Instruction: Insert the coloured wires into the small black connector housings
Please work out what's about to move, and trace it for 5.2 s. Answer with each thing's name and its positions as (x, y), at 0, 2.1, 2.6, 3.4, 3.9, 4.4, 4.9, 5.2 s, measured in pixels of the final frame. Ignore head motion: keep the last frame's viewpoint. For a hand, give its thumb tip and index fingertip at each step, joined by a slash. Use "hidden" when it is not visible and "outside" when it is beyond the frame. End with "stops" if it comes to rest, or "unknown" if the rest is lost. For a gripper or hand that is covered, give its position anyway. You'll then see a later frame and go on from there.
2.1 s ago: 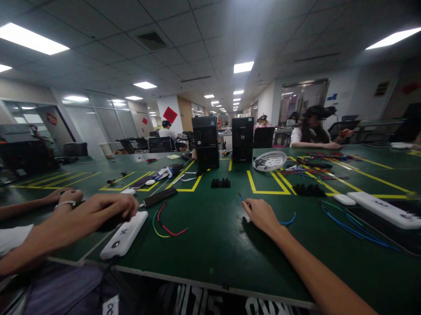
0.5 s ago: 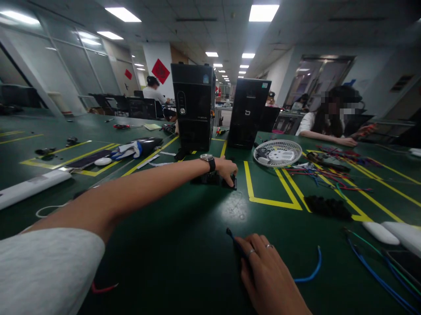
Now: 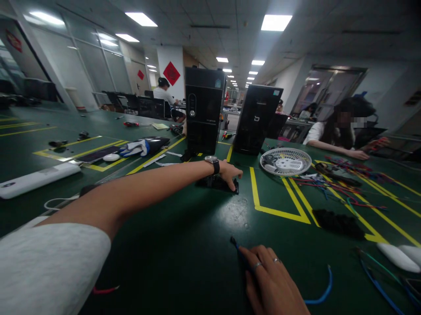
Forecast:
small black connector housing: (326, 219) (326, 219) (326, 219) (326, 219) (326, 219) (326, 219) (329, 221) (306, 225)
blue wire: (308, 302) hidden (247, 260) (189, 228) (148, 226) stops
yellow-green wire: (388, 273) (388, 273) (388, 273) (388, 273) (388, 273) (388, 273) (388, 273) (380, 268)
left hand: (234, 191)/(240, 180) (232, 191)/(243, 178) (233, 192)/(244, 176) (29, 198)/(100, 152) outside/(112, 224) (346, 263)/(329, 229) (369, 249)/(356, 232) (336, 261)/(333, 236)

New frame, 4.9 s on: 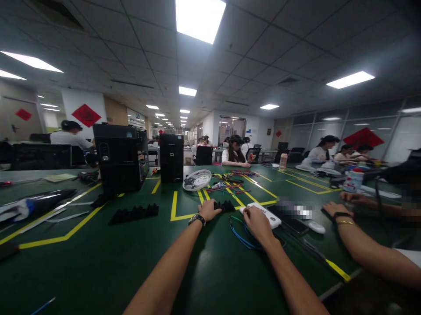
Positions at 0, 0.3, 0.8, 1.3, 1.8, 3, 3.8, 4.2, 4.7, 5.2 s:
small black connector housing: (218, 207) (204, 215) (179, 233) (167, 223) (170, 225) (160, 228) (156, 230) (153, 229) (150, 229) (149, 226)
yellow-green wire: (238, 220) (237, 220) (234, 215) (183, 210) (175, 227) (164, 235) (158, 242) (156, 241) (152, 242) (149, 240)
left hand: (223, 211)/(220, 205) (206, 225)/(203, 211) (180, 250)/(173, 226) (153, 220)/(155, 215) (152, 221)/(155, 218) (145, 225)/(149, 222) (135, 220)/(145, 223) (136, 227)/(142, 223) (133, 226)/(134, 220) (135, 220)/(132, 216)
right hand: (245, 213)/(244, 215) (241, 221)/(243, 219) (234, 218)/(235, 219) (173, 211)/(175, 214) (168, 229)/(168, 232) (157, 238)/(153, 234) (152, 246)/(152, 234) (154, 243)/(152, 257) (149, 246)/(146, 258) (147, 244)/(145, 261)

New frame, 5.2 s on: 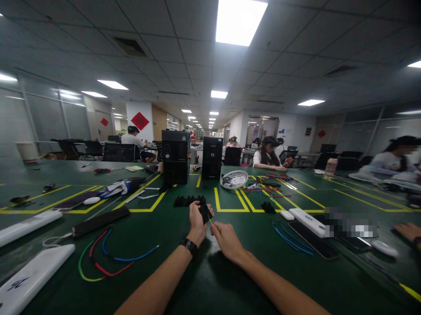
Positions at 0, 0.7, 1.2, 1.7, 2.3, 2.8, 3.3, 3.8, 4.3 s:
small black connector housing: (205, 213) (206, 214) (205, 210) (205, 209) (193, 203) (224, 219) (214, 202) (211, 200) (210, 200)
yellow-green wire: (210, 222) (212, 224) (211, 222) (214, 219) (200, 249) (200, 249) (205, 246) (177, 230) (150, 233)
left hand: (201, 205)/(198, 202) (202, 204)/(198, 199) (204, 204)/(198, 197) (205, 203)/(201, 196) (188, 194)/(187, 191) (211, 209)/(207, 201) (195, 246)/(202, 243) (173, 220)/(174, 225) (148, 222)/(150, 227)
right hand: (213, 225)/(212, 237) (215, 225)/(214, 237) (214, 225)/(213, 236) (215, 220)/(215, 231) (211, 229)/(207, 233) (223, 223)/(220, 211) (213, 202)/(213, 195) (211, 201)/(208, 194) (210, 201)/(208, 193)

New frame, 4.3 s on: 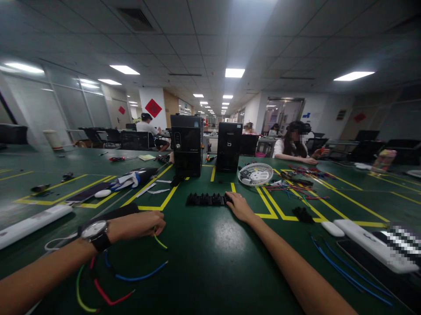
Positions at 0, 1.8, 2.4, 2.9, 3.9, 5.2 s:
small black connector housing: (303, 214) (283, 215) (231, 233) (226, 235) (220, 221) (219, 228)
yellow-green wire: (159, 241) (96, 254) stops
blue wire: (352, 270) (352, 270) hidden hidden (230, 234) (227, 244)
left hand: (155, 231)/(157, 237) (170, 248)/(181, 229) (231, 225)/(235, 224) (222, 229)/(226, 223) (211, 210)/(218, 210) (213, 220)/(219, 217)
right hand: (228, 202)/(225, 192) (281, 220)/(281, 211) (315, 239)/(309, 239) unknown

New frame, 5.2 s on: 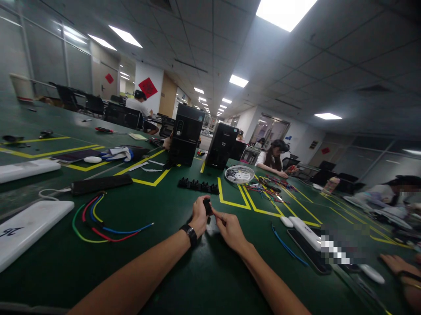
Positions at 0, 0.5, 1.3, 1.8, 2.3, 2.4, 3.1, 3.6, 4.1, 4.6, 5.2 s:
small black connector housing: (207, 207) (208, 207) (209, 204) (207, 205) (211, 204) (210, 203) (210, 200) (210, 198) (209, 196) (210, 196) (207, 191)
blue wire: (214, 215) (215, 217) (213, 215) (212, 215) (214, 215) (214, 214) (214, 212) (214, 212) (215, 211) (216, 209) (210, 234)
left hand: (206, 198)/(210, 197) (206, 199)/(210, 197) (207, 194)/(212, 194) (204, 194)/(210, 193) (208, 193)/(215, 192) (208, 193)/(215, 191) (209, 187)/(209, 182) (209, 190)/(208, 183) (211, 189)/(208, 181) (211, 186)/(208, 179) (207, 182)/(209, 182)
right hand: (219, 217)/(210, 208) (218, 218)/(211, 209) (216, 217)/(211, 225) (215, 217)/(211, 227) (214, 218)/(211, 228) (215, 218)/(212, 227) (216, 215)/(214, 227) (214, 216)/(211, 227) (218, 214)/(214, 225) (221, 209)/(216, 221) (214, 212)/(211, 205)

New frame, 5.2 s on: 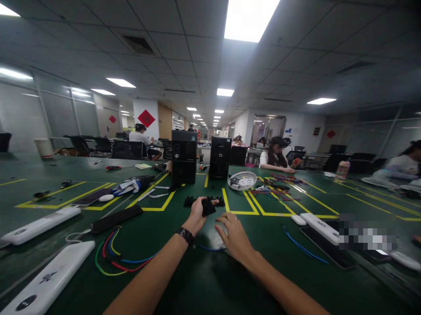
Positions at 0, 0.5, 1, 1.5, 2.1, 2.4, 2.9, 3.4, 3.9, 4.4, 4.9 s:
small black connector housing: (188, 202) (188, 202) (188, 202) (191, 201) (193, 200) (193, 200) (203, 200) (232, 205) (235, 206) stops
small black connector housing: (198, 202) (198, 202) (198, 202) (201, 200) (201, 200) (201, 200) (211, 201) (240, 206) (245, 207) stops
small black connector housing: (209, 201) (209, 201) (209, 201) (211, 200) (210, 200) (211, 200) (220, 201) (250, 207) (255, 208) stops
small black connector housing: (220, 201) (220, 201) (220, 201) (220, 200) (220, 201) (220, 200) (229, 202) (260, 207) (266, 209) stops
small black connector housing: (208, 207) (229, 207) (232, 199) (231, 198) (230, 198) (230, 198) (239, 200) (270, 206) (277, 210) stops
blue wire: (208, 249) (208, 249) (208, 249) (208, 249) (208, 249) (208, 249) (208, 249) (208, 249) (208, 249) (196, 251) (128, 255)
left hand: (207, 198)/(208, 198) (214, 194)/(213, 195) (190, 188)/(188, 187) (189, 195)/(187, 192) (191, 196)/(191, 193) (192, 197)/(192, 193) (203, 196)/(202, 193) (233, 204)/(232, 196) (237, 206)/(234, 202) (190, 244)/(195, 247) (131, 243)/(126, 247)
right hand: (216, 226)/(213, 220) (231, 213)/(232, 207) (232, 203)/(231, 195) (231, 202)/(228, 193) (231, 202)/(229, 193) (231, 202)/(229, 193) (240, 204)/(238, 196) (274, 211)/(269, 203) (292, 222)/(293, 225) (286, 237)/(287, 237) (289, 239)/(287, 239)

